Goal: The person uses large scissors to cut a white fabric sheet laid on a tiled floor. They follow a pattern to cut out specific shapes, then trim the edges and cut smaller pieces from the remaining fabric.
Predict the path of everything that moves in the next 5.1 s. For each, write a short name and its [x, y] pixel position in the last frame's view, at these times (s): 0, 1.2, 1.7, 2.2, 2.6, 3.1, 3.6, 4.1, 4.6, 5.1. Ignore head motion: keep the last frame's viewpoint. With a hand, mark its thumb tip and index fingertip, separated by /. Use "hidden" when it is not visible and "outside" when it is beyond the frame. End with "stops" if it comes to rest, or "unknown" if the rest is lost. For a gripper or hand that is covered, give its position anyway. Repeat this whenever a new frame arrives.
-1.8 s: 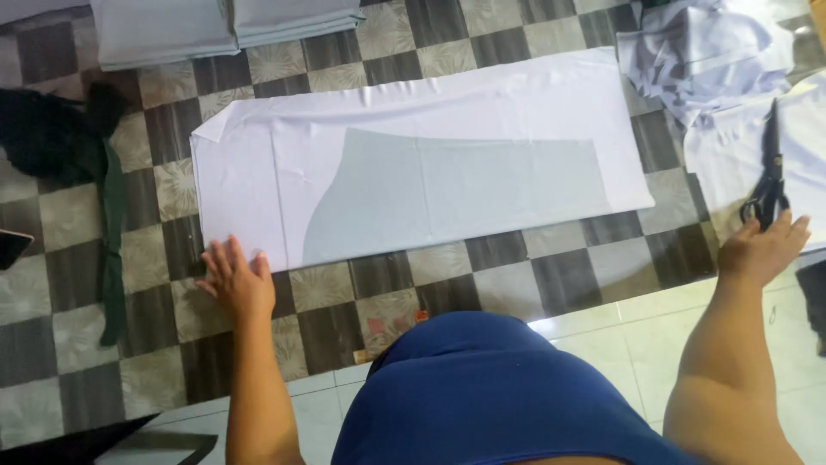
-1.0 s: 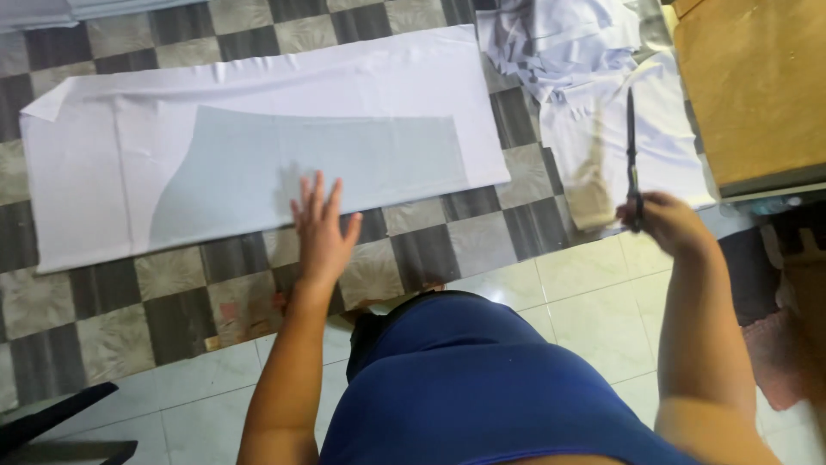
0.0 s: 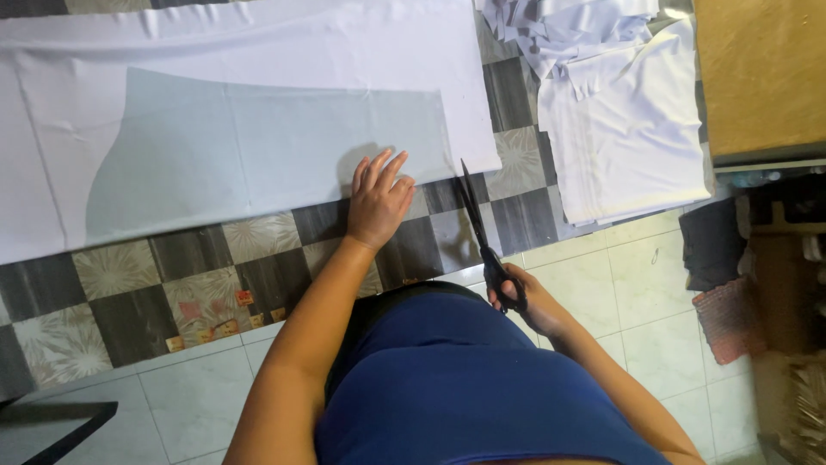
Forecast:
large black scissors: [487, 248] [510, 252] [502, 260] [475, 236] [468, 228] [468, 229] [465, 209] [467, 215] [459, 191] [459, 188]
left hand: [412, 186]/[409, 182] [434, 151]/[434, 154] [437, 192]/[440, 181] [324, 198]/[322, 182] [259, 219]/[252, 203] [256, 218]/[251, 202] [257, 219]/[253, 202] [434, 216]/[442, 181] [433, 210]/[442, 173] [434, 208]/[444, 171]
right hand: [500, 282]/[488, 279] [533, 279]/[512, 283] [524, 293]/[511, 294] [482, 268]/[476, 266] [468, 258]/[467, 261] [466, 261]/[470, 265] [471, 237]/[468, 249] [475, 241]/[472, 253] [465, 220]/[463, 231] [459, 223]/[461, 230]

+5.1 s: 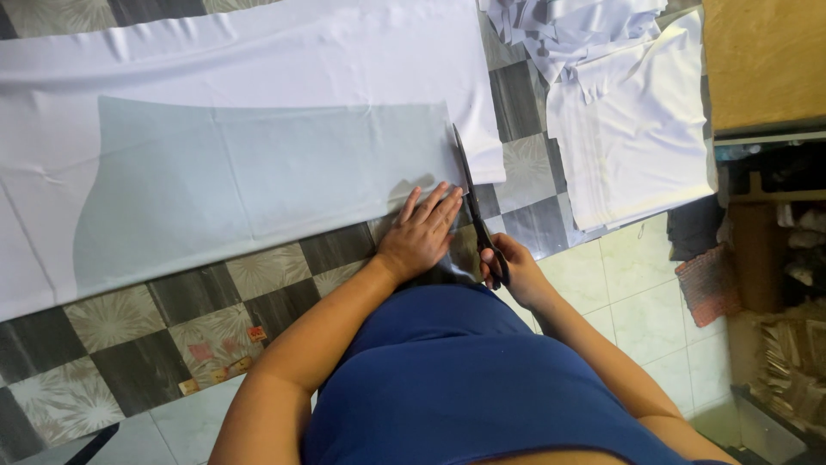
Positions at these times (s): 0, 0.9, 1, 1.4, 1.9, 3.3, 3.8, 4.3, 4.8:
large black scissors: [476, 213] [467, 180] [467, 178] [467, 182] [463, 146] [449, 66] [480, 117] outside [618, 78]
narrow white fabric strip: hidden hidden hidden hidden hidden [467, 49] [464, 65] outside outside
left hand: [451, 235]/[461, 199] [451, 236]/[459, 202] [451, 235]/[459, 201] [451, 234]/[457, 203] [450, 231]/[459, 201] [452, 231]/[461, 198] [452, 235]/[465, 207] [447, 235]/[466, 217] [448, 237]/[467, 220]
right hand: [478, 249]/[478, 253] [472, 213]/[471, 220] [470, 214]/[470, 221] [465, 218]/[469, 223] [466, 173]/[464, 186] [447, 81]/[454, 104] [493, 174]/[502, 144] outside [612, 138]/[636, 120]

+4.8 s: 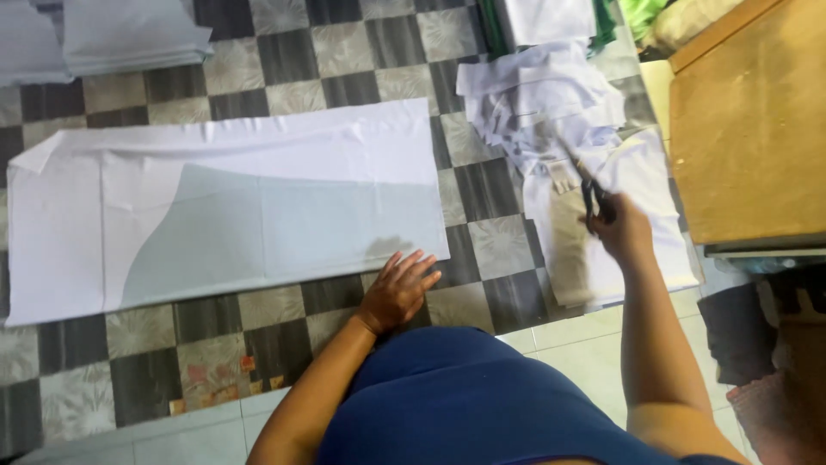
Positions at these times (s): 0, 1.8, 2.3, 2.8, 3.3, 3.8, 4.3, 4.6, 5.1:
large black scissors: [583, 174] [559, 214] stops
folded white fabric sheet: [232, 207] [236, 190] [240, 196] [238, 196] [237, 202] stops
right hand: [581, 222]/[603, 209] [421, 93]/[422, 90] [420, 94]/[420, 89] [425, 95]/[418, 80] [416, 215]/[419, 210] [435, 206]/[436, 201] [431, 147]/[435, 148] [423, 122]/[421, 120] [425, 120]/[426, 120]

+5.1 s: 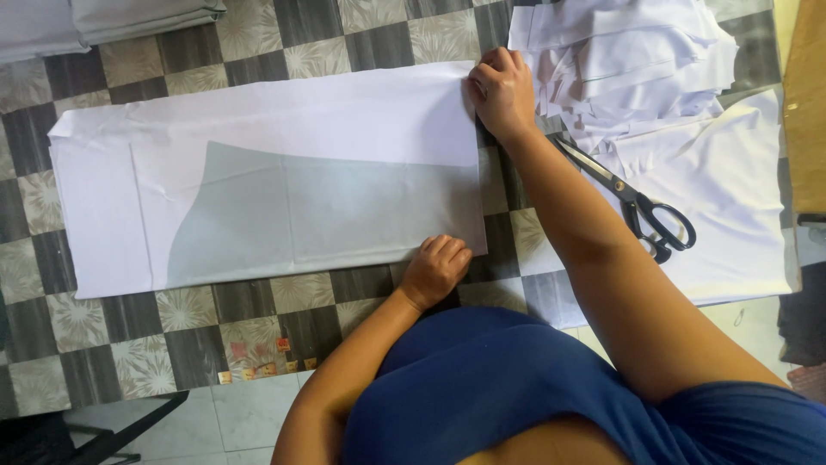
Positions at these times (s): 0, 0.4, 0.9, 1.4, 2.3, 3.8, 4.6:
large black scissors: [630, 195] [630, 195] [630, 195] [632, 190] hidden [182, 384] [162, 348]
left hand: [467, 252]/[465, 258] [466, 251]/[467, 256] [415, 251]/[419, 238] [310, 269]/[299, 250] [125, 307]/[115, 294] [43, 317]/[43, 307] [45, 321]/[47, 309]
right hand: [475, 80]/[477, 81] [473, 76]/[477, 78] [533, 126]/[533, 120] [653, 244]/[654, 216] unknown

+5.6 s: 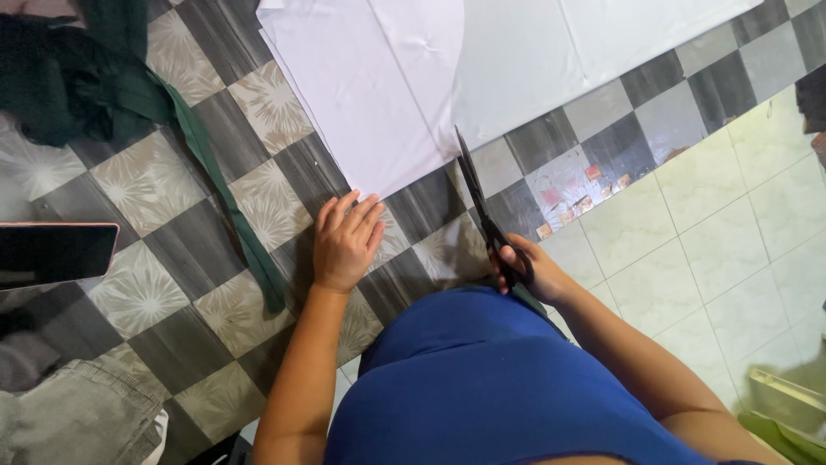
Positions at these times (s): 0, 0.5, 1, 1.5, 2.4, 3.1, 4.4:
large black scissors: [487, 221] [470, 193] [459, 193] [452, 193] [448, 154] [438, 155] [439, 119]
right hand: [494, 245]/[492, 256] [475, 214]/[475, 229] [456, 219]/[454, 233] [444, 222]/[445, 236] [444, 180]/[436, 197] [430, 179]/[424, 197] [432, 145]/[424, 165]

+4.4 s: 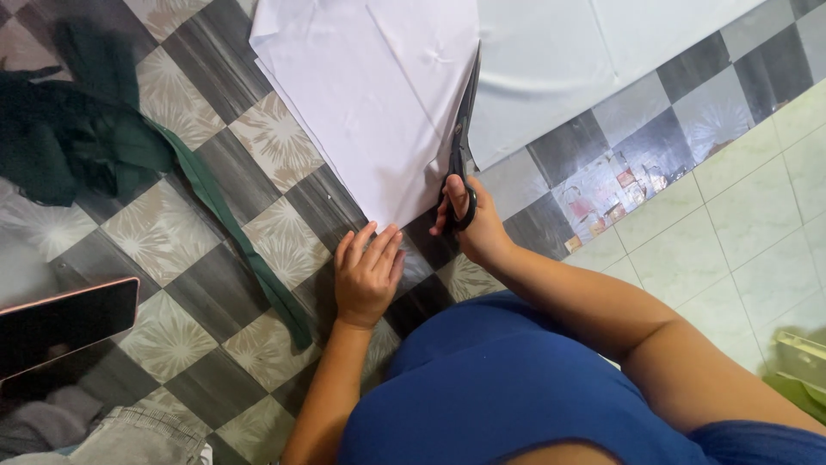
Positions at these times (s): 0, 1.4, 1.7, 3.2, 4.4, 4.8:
large black scissors: [458, 145] [495, 127] [497, 109] [495, 63] [491, 4] outside
right hand: [453, 175]/[444, 193] [493, 150]/[494, 169] [499, 126]/[495, 154] [495, 77]/[497, 106] [494, 16]/[495, 55] [492, 11]/[504, 36]

